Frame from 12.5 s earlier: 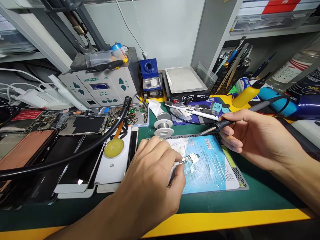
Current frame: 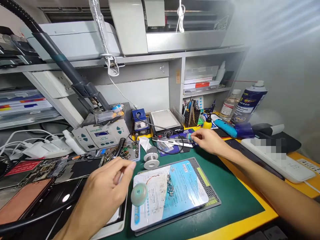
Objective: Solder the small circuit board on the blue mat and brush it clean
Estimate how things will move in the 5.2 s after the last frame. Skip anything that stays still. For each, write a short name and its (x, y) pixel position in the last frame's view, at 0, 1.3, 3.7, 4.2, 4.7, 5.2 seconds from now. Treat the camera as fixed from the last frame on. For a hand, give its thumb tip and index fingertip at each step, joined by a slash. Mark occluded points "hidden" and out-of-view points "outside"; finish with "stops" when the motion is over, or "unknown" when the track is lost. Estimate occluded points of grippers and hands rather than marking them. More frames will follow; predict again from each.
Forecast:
metal tweezers: hidden hidden (197, 143) (201, 131) (196, 133) hidden
left hand: (135, 167)/(133, 171) (123, 173)/(123, 161) (128, 175)/(129, 170) (121, 161)/(117, 173) (123, 162)/(116, 179) (118, 162)/(120, 156)

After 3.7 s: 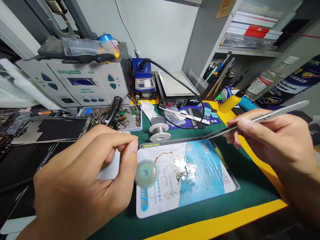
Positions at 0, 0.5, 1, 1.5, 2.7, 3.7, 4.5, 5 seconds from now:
metal tweezers: (255, 121) (244, 105) (222, 108) hidden hidden hidden hidden (197, 76)
blue double-ended brush: hidden hidden hidden hidden hidden (251, 135) (239, 135) (275, 132)
left hand: (132, 151)/(134, 145) (120, 131)/(114, 149) (124, 134)/(111, 158) (115, 131)/(117, 122) (111, 128)/(120, 129) (166, 117)/(160, 117) (234, 119)/(230, 110) (211, 68)/(189, 77)
right hand: (236, 125)/(233, 127) (227, 103)/(226, 114) (214, 108)/(208, 107) (212, 117)/(211, 113) (238, 31)/(243, 26) (256, 117)/(248, 119) (241, 122)/(236, 117) (274, 119)/(253, 133)

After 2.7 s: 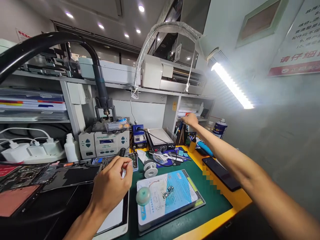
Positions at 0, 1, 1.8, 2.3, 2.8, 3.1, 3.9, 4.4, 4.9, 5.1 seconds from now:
small circuit board: (168, 192) (168, 192) (168, 192) (168, 192) (168, 192) (168, 192) (161, 191) stops
metal tweezers: hidden hidden hidden (161, 140) (154, 158) (150, 160) (158, 167) (156, 168) (158, 169) (154, 166)
blue double-ended brush: hidden (199, 161) (198, 164) (205, 157) (178, 165) (176, 163) (179, 161) (183, 163) stops
left hand: (129, 162)/(131, 164) (154, 153)/(151, 154) (194, 155)/(192, 150) (163, 138)/(159, 140) (155, 154)/(148, 157) (151, 156)/(145, 158) (160, 168)/(157, 167) (156, 175)/(159, 170) (158, 176)/(160, 172) (158, 172)/(158, 171)
right hand: (182, 115)/(184, 112) (196, 151)/(195, 153) (195, 155)/(194, 153) (201, 151)/(200, 160) (172, 163)/(178, 173) (171, 163)/(175, 177) (174, 161)/(180, 175) (174, 166)/(183, 176) (174, 167)/(186, 181) (174, 168)/(188, 183)

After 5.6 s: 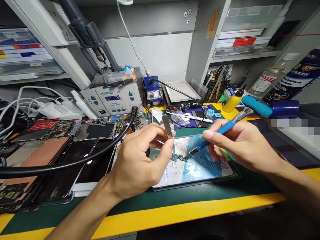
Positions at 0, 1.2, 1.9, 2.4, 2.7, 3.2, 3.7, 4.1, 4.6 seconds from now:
blue double-ended brush: (219, 133) (212, 139) (213, 138) stops
right hand: (202, 137)/(221, 159) (190, 143)/(203, 150) (193, 138)/(203, 155) (192, 143)/(203, 153) (191, 145)/(203, 153) (192, 144)/(204, 150) (194, 142)/(206, 150) (195, 144)/(207, 149) (194, 144)/(206, 147)

